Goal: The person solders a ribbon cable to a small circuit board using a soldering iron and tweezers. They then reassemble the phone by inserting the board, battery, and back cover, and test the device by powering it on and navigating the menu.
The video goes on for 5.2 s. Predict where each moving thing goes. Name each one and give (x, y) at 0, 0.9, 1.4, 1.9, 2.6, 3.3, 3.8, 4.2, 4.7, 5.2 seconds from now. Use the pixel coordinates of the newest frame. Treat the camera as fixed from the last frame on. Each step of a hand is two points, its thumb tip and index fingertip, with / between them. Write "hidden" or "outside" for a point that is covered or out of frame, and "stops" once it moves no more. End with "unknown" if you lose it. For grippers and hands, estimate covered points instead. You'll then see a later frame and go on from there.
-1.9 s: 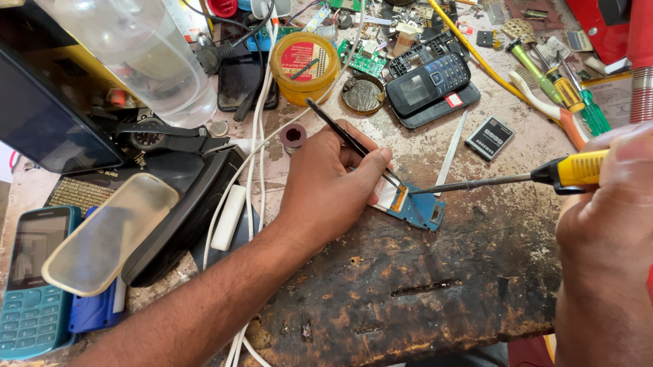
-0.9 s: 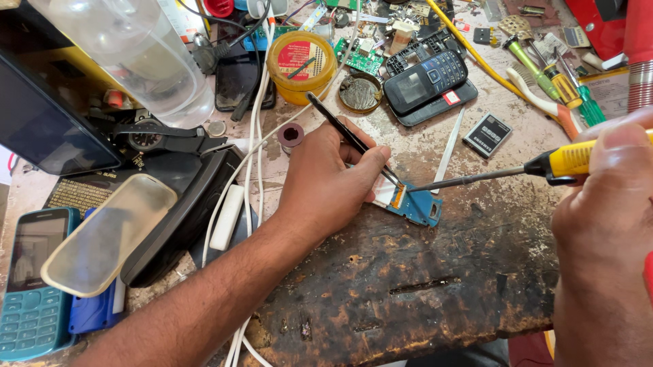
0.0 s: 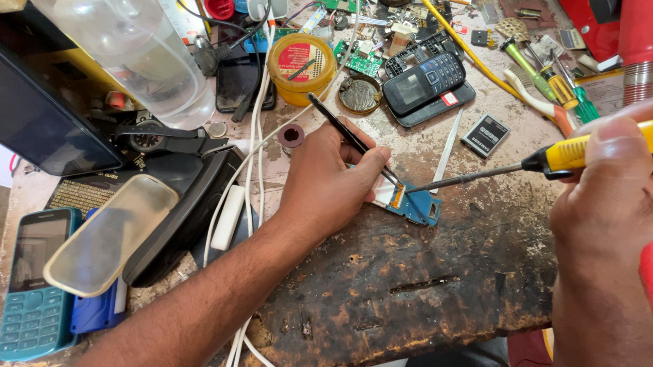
yellow soldering iron: (559, 157) (559, 150) (557, 148) (572, 147) (613, 139) (629, 139) stops
black tweezers: (353, 139) (354, 138) (354, 138) (355, 138) (380, 185) (378, 212) (360, 203) (364, 204) (368, 201) (367, 198)
blue circuit board with display and ribbon cable: (406, 202) (406, 202) (406, 202) (406, 202) (402, 202) (406, 196) (423, 192) stops
left hand: (385, 152)/(371, 154) (387, 150)/(373, 152) (386, 150)/(371, 153) (386, 151)/(374, 153) (384, 229)/(398, 151) (365, 221)/(401, 171) (380, 217)/(410, 158) (385, 217)/(414, 159) (385, 215)/(412, 157) (390, 214)/(412, 153)
right hand: (613, 142)/(590, 144) (614, 132)/(593, 130) (612, 132)/(593, 128) (616, 139)/(597, 132) (623, 150)/(604, 144) (628, 159)/(608, 152) (626, 159)/(605, 154) (623, 160)/(603, 155) (628, 154)/(607, 151) (632, 154)/(608, 152)

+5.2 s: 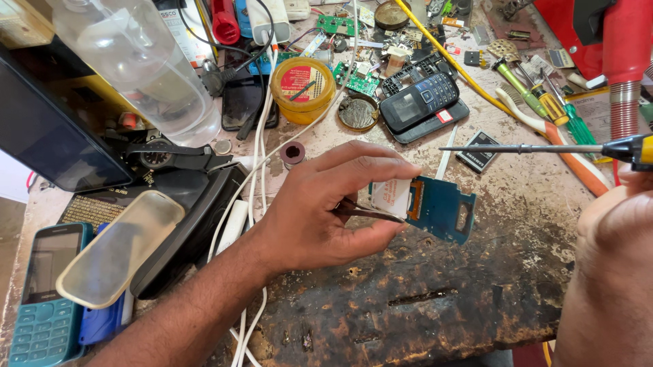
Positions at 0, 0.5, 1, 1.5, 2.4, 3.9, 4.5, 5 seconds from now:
yellow soldering iron: (622, 150) (623, 148) (606, 155) (568, 169) (554, 171) (539, 168) (537, 167) (534, 166)
black tweezers: (366, 212) (369, 206) (362, 169) (314, 91) (330, 156) (326, 169) stops
blue circuit board with display and ribbon cable: (424, 204) (421, 197) (388, 197) stops
left hand: (389, 228)/(409, 168) (389, 224)/(406, 168) (382, 199)/(375, 159) (337, 116)/(350, 77) (345, 162)/(348, 152) (344, 170)/(341, 164) stops
right hand: (626, 168)/(603, 166) (620, 168)/(600, 166) (610, 163)/(589, 162) (602, 157)/(581, 156) (598, 160)/(576, 161) (588, 151)/(570, 157) (584, 151)/(567, 154) (581, 152)/(566, 154)

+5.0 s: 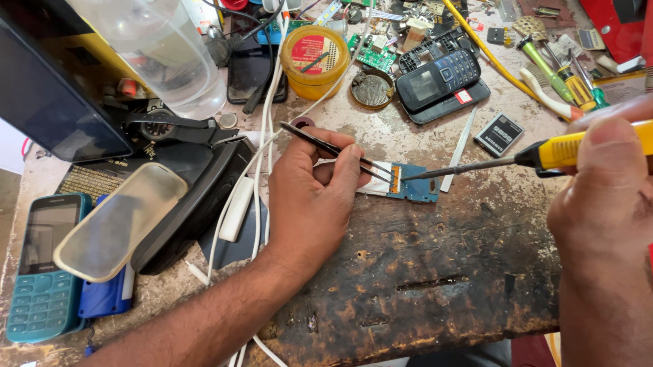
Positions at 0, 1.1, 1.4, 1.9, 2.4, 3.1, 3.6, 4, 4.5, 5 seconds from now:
right hand: (606, 141)/(587, 143) (609, 135)/(587, 137) (606, 143)/(585, 140) (606, 143)/(582, 146) (610, 145)/(587, 152) stops

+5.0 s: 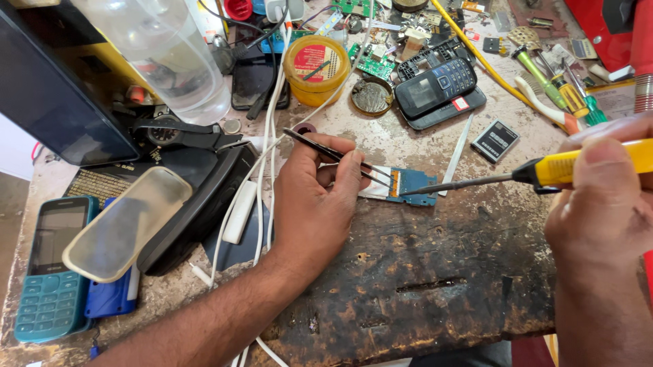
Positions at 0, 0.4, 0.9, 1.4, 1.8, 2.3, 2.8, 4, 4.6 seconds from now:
right hand: (604, 149)/(580, 161) (605, 153)/(583, 164) (602, 152)/(581, 158) (590, 153)/(582, 159) (601, 156)/(586, 164) (595, 155)/(583, 164) (595, 156)/(583, 163) (595, 155)/(586, 157) (595, 151)/(583, 160)

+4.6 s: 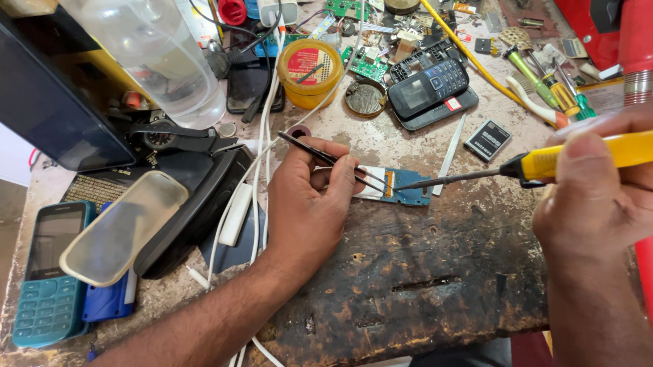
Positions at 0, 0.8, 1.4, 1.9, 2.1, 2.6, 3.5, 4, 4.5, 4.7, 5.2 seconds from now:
yellow soldering iron: (537, 164) (534, 163) (537, 161) (533, 158) (539, 159) (536, 155) (534, 152) (534, 150) (537, 148) (531, 147) (537, 144)
left hand: (352, 160)/(344, 154) (352, 159)/(344, 154) (352, 159)/(344, 154) (351, 159)/(345, 154) (350, 159)/(345, 154) (347, 151)/(344, 146) (349, 150)/(346, 145) (349, 149)/(345, 144) (349, 145)/(346, 141) stops
right hand: (589, 149)/(578, 157) (580, 145)/(576, 151) (581, 140)/(578, 144) (583, 139)/(579, 145) (583, 141)/(579, 147) (581, 137)/(577, 145) (584, 132)/(575, 142) (580, 130)/(577, 137) (580, 124)/(577, 132) stops

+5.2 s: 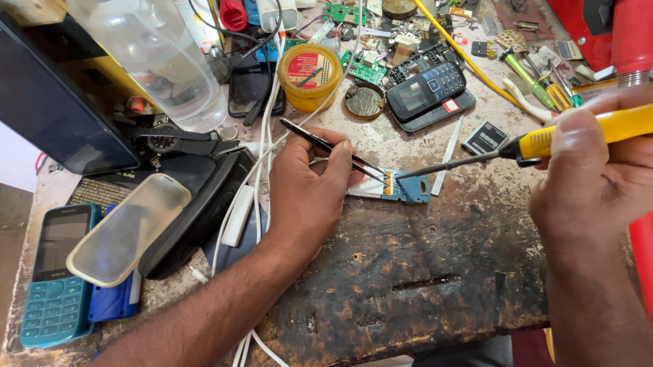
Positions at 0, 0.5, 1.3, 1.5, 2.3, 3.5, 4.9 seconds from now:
yellow soldering iron: (534, 145) (532, 142) (532, 143) (525, 143) (524, 138) (523, 136) outside
black tweezers: (332, 149) (331, 147) (331, 148) (330, 147) (330, 147) (330, 146) (365, 162)
left hand: (346, 146)/(343, 142) (346, 144)/(344, 140) (346, 144)/(343, 142) (346, 144)/(343, 141) (346, 143)/(342, 140) (347, 142)/(343, 140) (344, 154)/(363, 131)
right hand: (574, 123)/(570, 133) (580, 118)/(576, 126) (576, 120)/(575, 125) (572, 120)/(572, 127) (567, 112)/(566, 115) (569, 106)/(567, 115) outside

